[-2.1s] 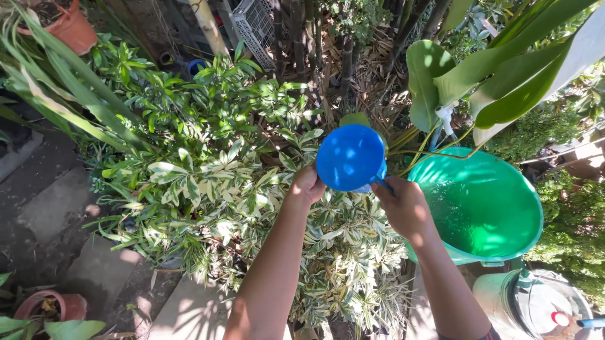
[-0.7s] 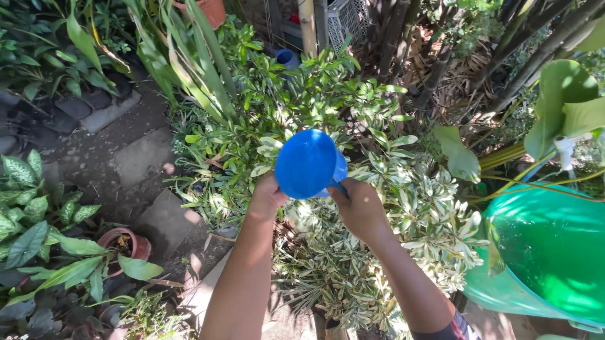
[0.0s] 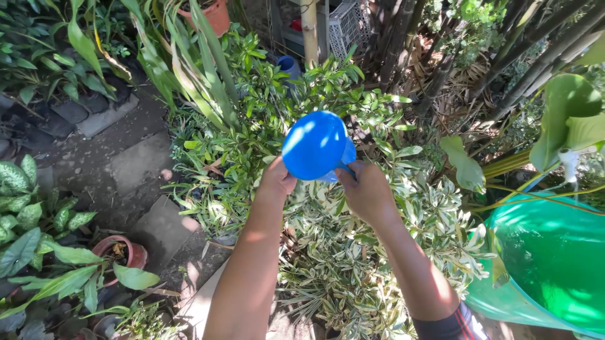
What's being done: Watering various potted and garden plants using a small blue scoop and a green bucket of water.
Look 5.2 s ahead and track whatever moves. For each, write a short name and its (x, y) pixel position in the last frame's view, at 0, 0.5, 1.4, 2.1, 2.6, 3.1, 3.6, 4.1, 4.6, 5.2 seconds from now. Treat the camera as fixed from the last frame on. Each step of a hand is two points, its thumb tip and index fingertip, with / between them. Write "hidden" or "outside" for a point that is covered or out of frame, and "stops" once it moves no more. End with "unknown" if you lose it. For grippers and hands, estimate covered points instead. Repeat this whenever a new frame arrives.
small blue plastic scoop: (317, 146) (347, 145) (423, 184) (499, 226) (558, 246) (546, 229) (508, 224) (516, 234) (529, 230) (542, 250)
left hand: (298, 151)/(301, 146) (320, 148)/(325, 147) (369, 170)/(377, 174) (432, 197)/(443, 200) (465, 211)/(472, 214) (457, 199)/(460, 207) (430, 217)/(434, 214) (420, 205)/(432, 202) (437, 226)/(436, 216) (452, 259)/(471, 226)
right hand: (339, 171)/(340, 170) (365, 168)/(372, 174) (444, 213)/(446, 215) (523, 262)/(526, 268) (586, 286)/(584, 285) (573, 267)/(582, 282) (530, 258)/(529, 261) (546, 269)/(551, 271) (564, 265)/(565, 270) (573, 284)/(573, 285)

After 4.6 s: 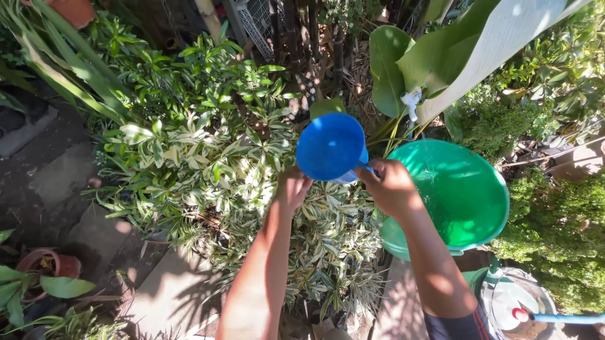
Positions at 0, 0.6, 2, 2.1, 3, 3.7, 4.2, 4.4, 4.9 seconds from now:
small blue plastic scoop: (332, 148) (364, 169) (357, 173) (355, 174) (235, 131) (163, 107) (209, 114) (212, 123) (217, 131)
left hand: (305, 171)/(306, 163) (325, 199)/(334, 167) (260, 164)/(266, 156) (261, 162)/(263, 152) (224, 136)/(233, 136) (174, 124)/(177, 133) (159, 141)/(162, 136) (168, 140)/(173, 140) (230, 149)/(228, 147)
right hand: (357, 172)/(364, 177) (382, 191)/(389, 193) (377, 196)/(378, 206) (373, 198)/(377, 209) (250, 152)/(257, 156) (182, 124)/(193, 126) (226, 134)/(235, 145) (228, 142)/(237, 144) (237, 153)/(245, 151)

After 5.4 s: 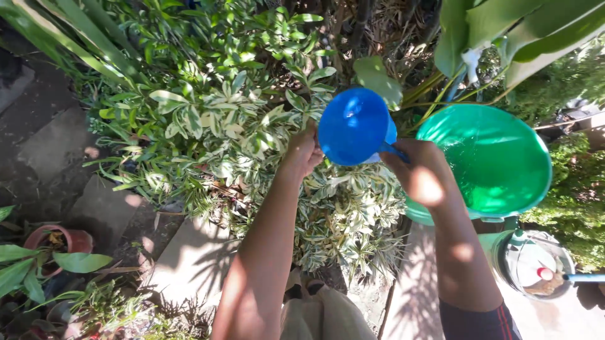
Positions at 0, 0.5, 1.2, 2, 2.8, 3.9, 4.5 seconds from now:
small blue plastic scoop: (355, 127) (412, 147) (367, 132) (247, 131) (252, 109) (222, 49) (218, 50)
left hand: (318, 128)/(325, 134) (354, 169)/(357, 155) (299, 183)/(297, 164) (174, 197)/(172, 187) (148, 166)/(155, 156) (226, 64)/(234, 68) (239, 80)/(244, 72)
right hand: (382, 156)/(387, 156) (439, 177)/(440, 190) (394, 155)/(408, 170) (277, 152)/(282, 160) (272, 135)/(277, 142) (237, 81)/(240, 89) (222, 77)/(232, 83)

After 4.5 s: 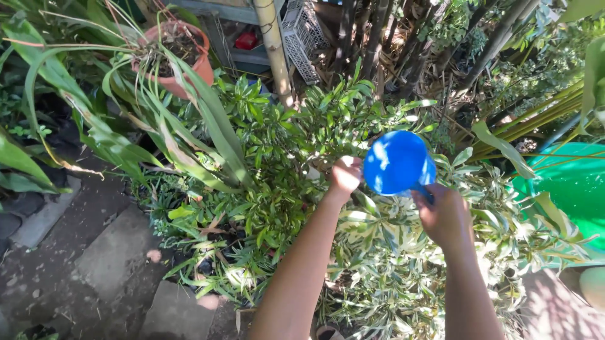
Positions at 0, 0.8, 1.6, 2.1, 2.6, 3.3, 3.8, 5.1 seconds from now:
small blue plastic scoop: (398, 163) (402, 141) (357, 92) (413, 113) (358, 92) (260, 55) (292, 85) (301, 171)
left hand: (357, 171)/(360, 161) (296, 136)/(303, 130) (341, 104)/(339, 111) (357, 115)/(342, 74) (334, 114)/(338, 110) (259, 92)/(260, 94) (255, 103)/(258, 96) (279, 179)/(284, 175)
right hand: (415, 193)/(420, 194) (409, 166)/(414, 172) (368, 114)/(374, 113) (422, 133)/(429, 139) (366, 114)/(373, 117) (273, 81)/(285, 82) (304, 104)/(313, 103) (310, 192)/(321, 188)

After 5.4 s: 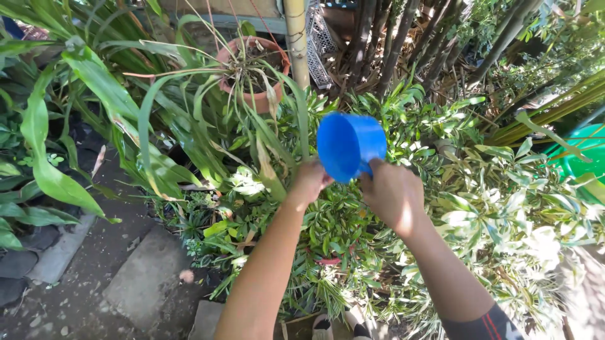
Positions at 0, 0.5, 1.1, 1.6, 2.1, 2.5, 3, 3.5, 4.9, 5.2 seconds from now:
small blue plastic scoop: (349, 146) (311, 80) (372, 90) outside (363, 97) (399, 158) (491, 197) outside outside outside
left hand: (324, 161)/(329, 163) (262, 93)/(267, 88) (233, 67)/(231, 61) (253, 51)/(254, 47) (241, 109)/(243, 89) (267, 169)/(247, 148) (284, 215)/(279, 197) (296, 243)/(290, 234) outside outside
right hand: (363, 175)/(374, 175) (343, 110)/(348, 127) (389, 113)/(397, 109) (302, 48)/(311, 45) (391, 123)/(393, 128) (422, 186)/(423, 191) (519, 247)/(508, 244) outside outside outside

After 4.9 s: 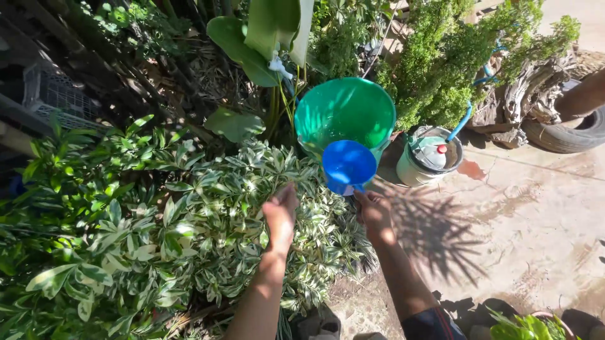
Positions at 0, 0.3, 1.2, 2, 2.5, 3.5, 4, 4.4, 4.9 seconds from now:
small blue plastic scoop: (349, 166) (346, 145) (352, 139) (330, 155) (315, 131) (97, 336) outside outside outside
left hand: (291, 190)/(292, 183) (317, 157)/(317, 154) (345, 159)/(334, 151) (341, 157)/(334, 153) (292, 144)/(281, 139) outside outside outside outside
right hand: (357, 191)/(359, 202) (353, 165)/(354, 174) (356, 150)/(356, 150) (348, 150)/(354, 157) (342, 134)/(348, 143) (144, 305)/(162, 314) outside outside outside

